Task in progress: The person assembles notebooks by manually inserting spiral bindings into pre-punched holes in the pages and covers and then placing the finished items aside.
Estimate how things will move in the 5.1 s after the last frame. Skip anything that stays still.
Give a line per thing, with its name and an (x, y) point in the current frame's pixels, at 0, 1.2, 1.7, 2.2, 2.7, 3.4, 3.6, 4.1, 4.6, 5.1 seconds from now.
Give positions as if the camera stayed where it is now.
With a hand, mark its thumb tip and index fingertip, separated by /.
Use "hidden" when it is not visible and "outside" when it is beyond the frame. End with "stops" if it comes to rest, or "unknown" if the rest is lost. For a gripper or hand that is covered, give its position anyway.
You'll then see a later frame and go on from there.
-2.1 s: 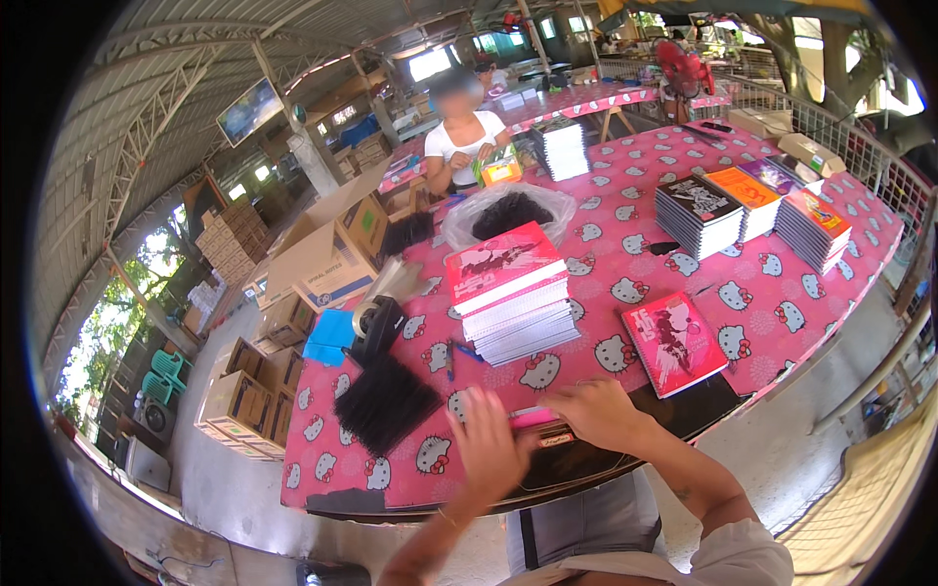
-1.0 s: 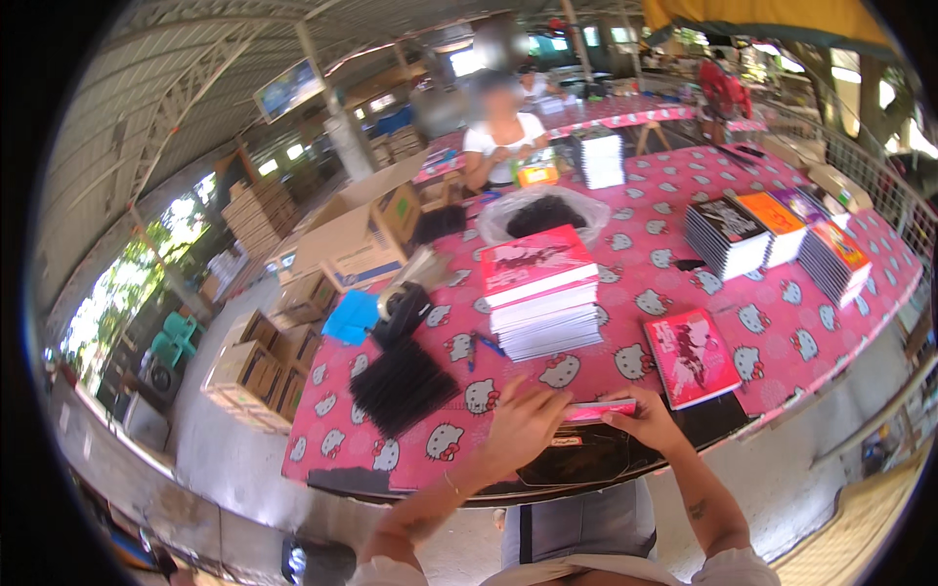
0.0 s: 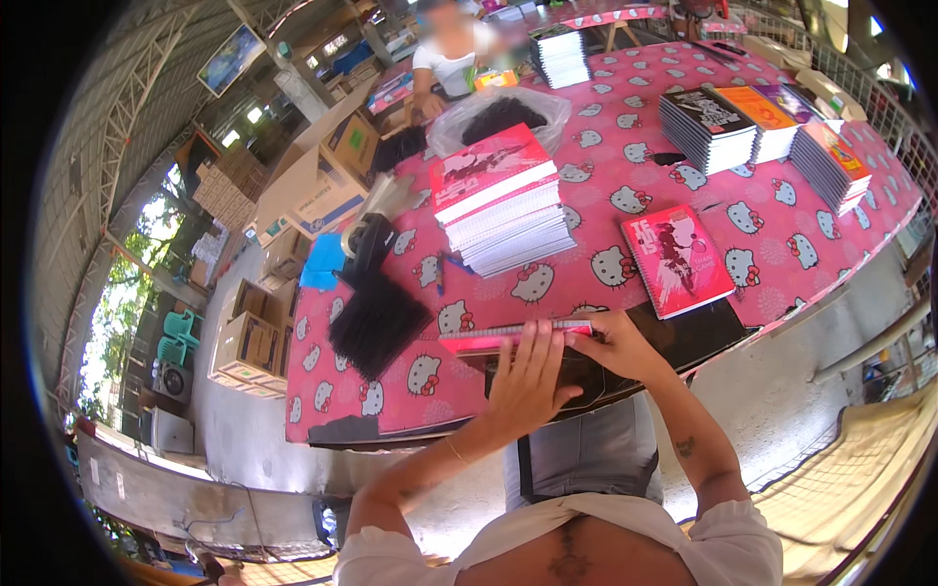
pink notebook: (513, 337) (515, 333) (514, 338) (517, 336) (577, 246) (678, 259) (668, 256) (678, 255) stops
pink notebook: (491, 167) (491, 167) (491, 167) (491, 167) (491, 167) (491, 167) (491, 167) (482, 161) (475, 144) (566, 305)
black spiral coil: (506, 328) (515, 322) (514, 327) (513, 328) (610, 318) hidden hidden hidden hidden hidden
left hand: (574, 374)/(542, 310) (592, 353)/(549, 294) (572, 329)/(557, 299) (570, 334)/(563, 321) (525, 360)/(525, 319) (453, 218)/(447, 204) (491, 193)/(485, 177) (489, 183)/(489, 174) (454, 152)/(455, 136) (530, 320)/(535, 292)
right hand: (564, 339)/(561, 325) (577, 332)/(574, 315) (575, 335)/(578, 323) (590, 320)/(583, 315) (574, 359)/(598, 293) (706, 254)/(714, 235) (685, 250)/(700, 224) (568, 231)/(570, 195) (565, 201)/(582, 158) (580, 338)/(584, 320)

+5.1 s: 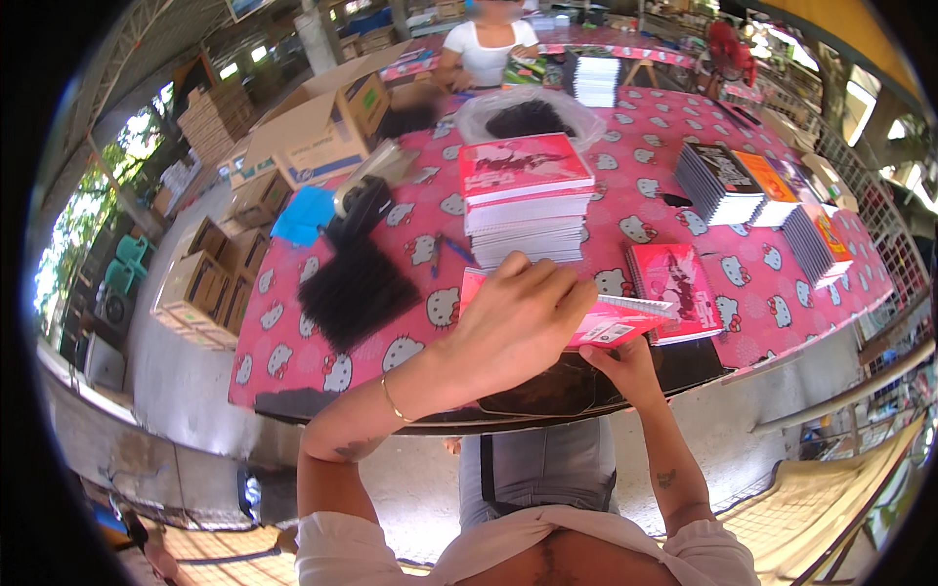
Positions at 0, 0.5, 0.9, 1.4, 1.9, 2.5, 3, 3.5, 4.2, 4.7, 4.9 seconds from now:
pink notebook: (586, 315) (566, 332) (557, 334) stops
black spiral coil: hidden hidden (370, 301) (429, 352) (434, 333) (430, 328) (430, 327) (437, 326) (444, 329) (468, 323) (467, 318)
left hand: (561, 323)/(576, 296) (450, 338)/(446, 314) (388, 300)/(387, 285) (468, 348)/(465, 329) (472, 333)/(469, 312) (475, 333)/(472, 320) (471, 333)/(468, 319) (480, 331)/(479, 317) (525, 359)/(484, 306) (534, 353)/(498, 301) (545, 344)/(512, 291)
right hand: (581, 349)/(587, 332) (594, 349)/(611, 316) (595, 344)/(615, 301) (498, 332)/(496, 322) (505, 334)/(500, 323) (508, 334)/(502, 327) (491, 332)/(487, 320) (521, 333)/(518, 322) (541, 341)/(531, 323) (562, 335)/(548, 318) (560, 333)/(545, 315)

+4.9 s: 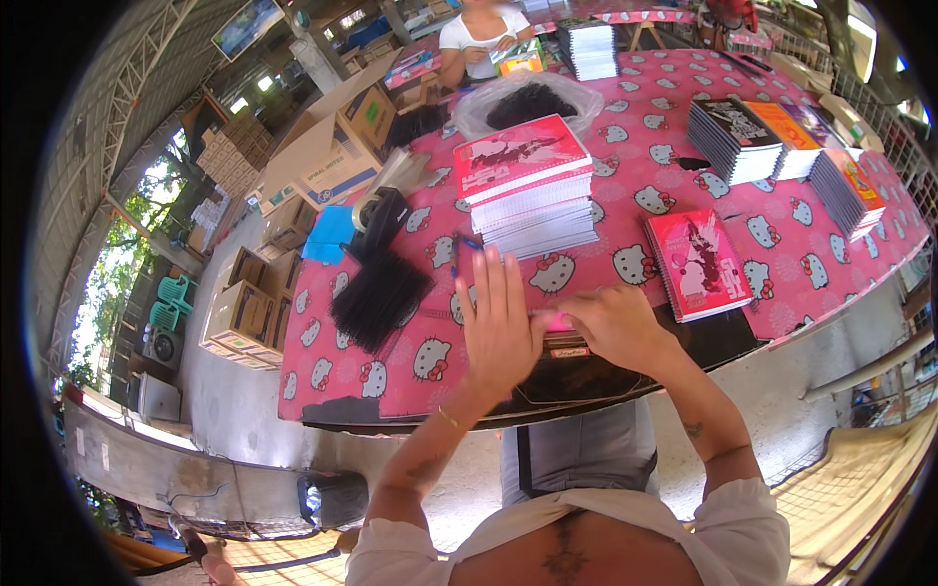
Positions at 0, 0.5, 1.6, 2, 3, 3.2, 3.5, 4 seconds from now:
pink notebook: (564, 319) (581, 322) (572, 325) (567, 325) (541, 328) (548, 324) (540, 325) (540, 324)
black spiral coil: (481, 316) (512, 317) (509, 319) (505, 319) (529, 316) stops
left hand: (561, 334)/(521, 284) (558, 350)/(546, 316) (574, 338)/(544, 305) (553, 330)/(550, 304) (588, 369)/(554, 310) (594, 345)/(556, 286) (602, 356)/(563, 297) (614, 360)/(581, 296)
right hand: (573, 321)/(556, 304) (611, 330)/(615, 284) (574, 334)/(581, 323) (573, 334)/(572, 315) (576, 331)/(577, 320) stops

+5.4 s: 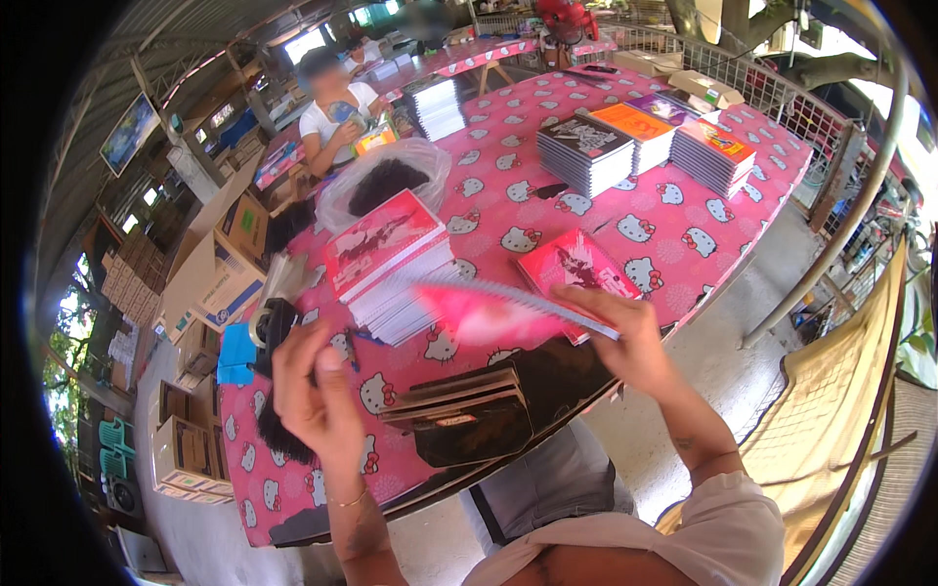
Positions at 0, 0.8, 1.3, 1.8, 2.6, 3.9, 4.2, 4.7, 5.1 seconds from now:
pink notebook: (506, 311) (573, 279) (582, 280) stops
pink notebook: (384, 240) (378, 237) (381, 231) (450, 341) (466, 385) (448, 391) (453, 388) (451, 390) (459, 384)
black spiral coil: hidden hidden hidden hidden hidden (378, 458) (382, 454) (380, 456) (367, 429)
left hand: (348, 350)/(339, 327) (386, 267)/(379, 252) (380, 251)/(378, 244) (399, 319)/(408, 298) (369, 412)/(354, 393) (399, 420)/(392, 409) (394, 413)/(392, 407) (392, 412)/(386, 408) (404, 415)/(394, 400)
right hand: (586, 329)/(552, 295) (578, 340)/(577, 288) (462, 278)/(463, 234) (518, 340)/(508, 304) (500, 390)/(503, 352) (414, 399)/(412, 392) (419, 397)/(413, 388) (413, 400)/(414, 395) (417, 407)/(410, 398)

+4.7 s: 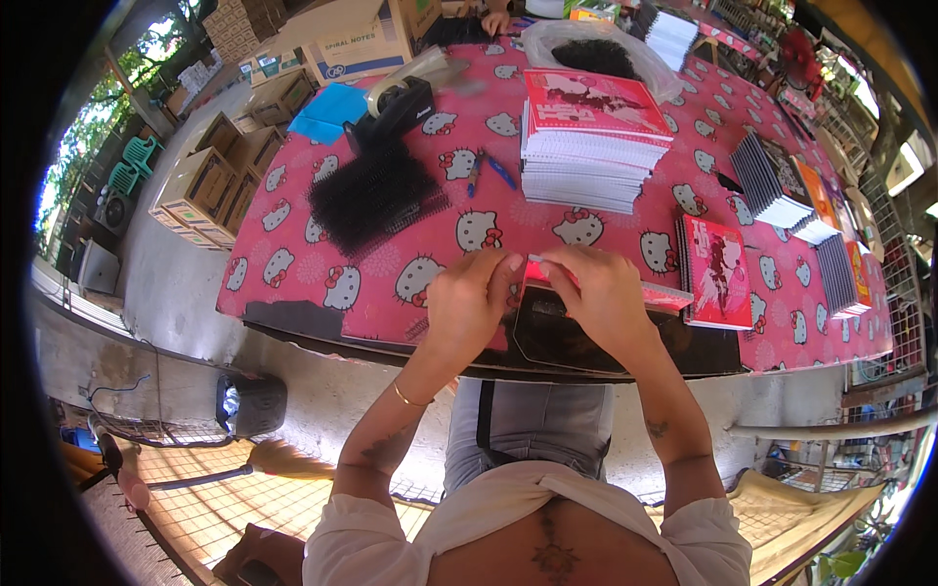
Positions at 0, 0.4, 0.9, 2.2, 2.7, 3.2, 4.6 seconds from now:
pink notebook: (608, 284) (613, 283) (613, 285) (614, 281) (615, 282) (599, 282) (587, 278)
black spiral coil: (462, 297) (471, 261) (472, 257) (476, 251) (485, 252) (510, 263) (566, 263)
left hand: (512, 262)/(506, 253) (522, 272)/(522, 251) (529, 272)/(530, 252) (525, 255)/(526, 239) (540, 272)/(537, 237) (570, 321)/(547, 252) (589, 331)/(582, 271)
right hand: (549, 265)/(551, 261) (543, 274)/(542, 260) (575, 284)/(570, 265) (576, 278)/(575, 268) (576, 279)/(574, 266) (617, 293)/(611, 267) (608, 295)/(610, 284)

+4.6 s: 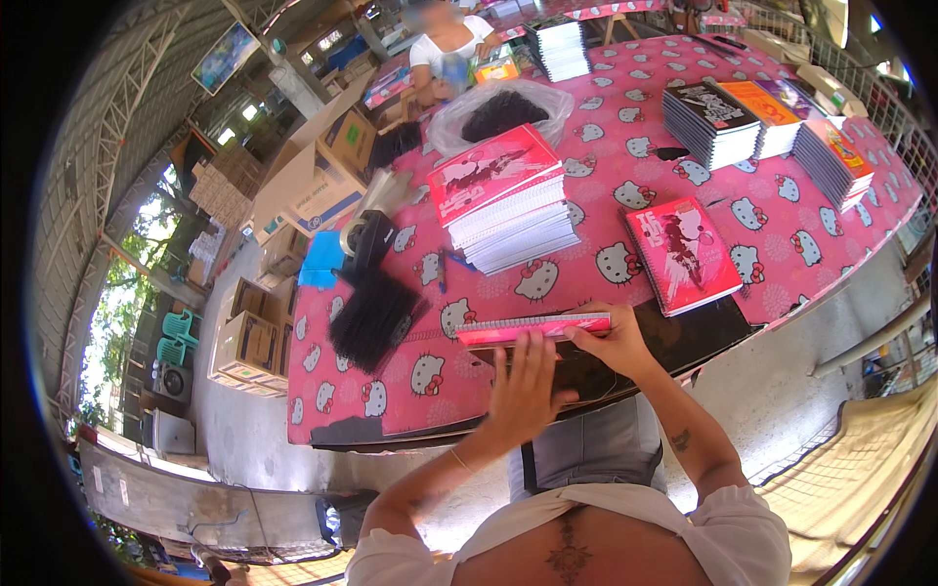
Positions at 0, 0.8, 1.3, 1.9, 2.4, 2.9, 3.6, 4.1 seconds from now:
pink notebook: (533, 328) (522, 331) (515, 331) (520, 329) (527, 284) (689, 252) stops
pink notebook: (492, 170) (492, 170) (492, 170) (492, 170) (492, 170) (492, 170) (528, 198) (560, 300)
black spiral coil: (520, 321) (519, 319) (516, 318) (517, 320) (455, 277) hidden hidden hidden
left hand: (567, 368)/(535, 322) (588, 355)/(549, 298) (596, 371)/(566, 313) (573, 324)/(568, 316) (485, 303)/(484, 274) (440, 268)/(439, 254) (475, 204)/(476, 187) (512, 292)/(514, 275)
right hand: (568, 331)/(568, 320) (566, 335)/(554, 315) (565, 338)/(553, 320) (595, 316)/(590, 311) (550, 374)/(577, 293) (716, 242)/(728, 227) (618, 268)/(643, 211) (578, 333)/(586, 311)

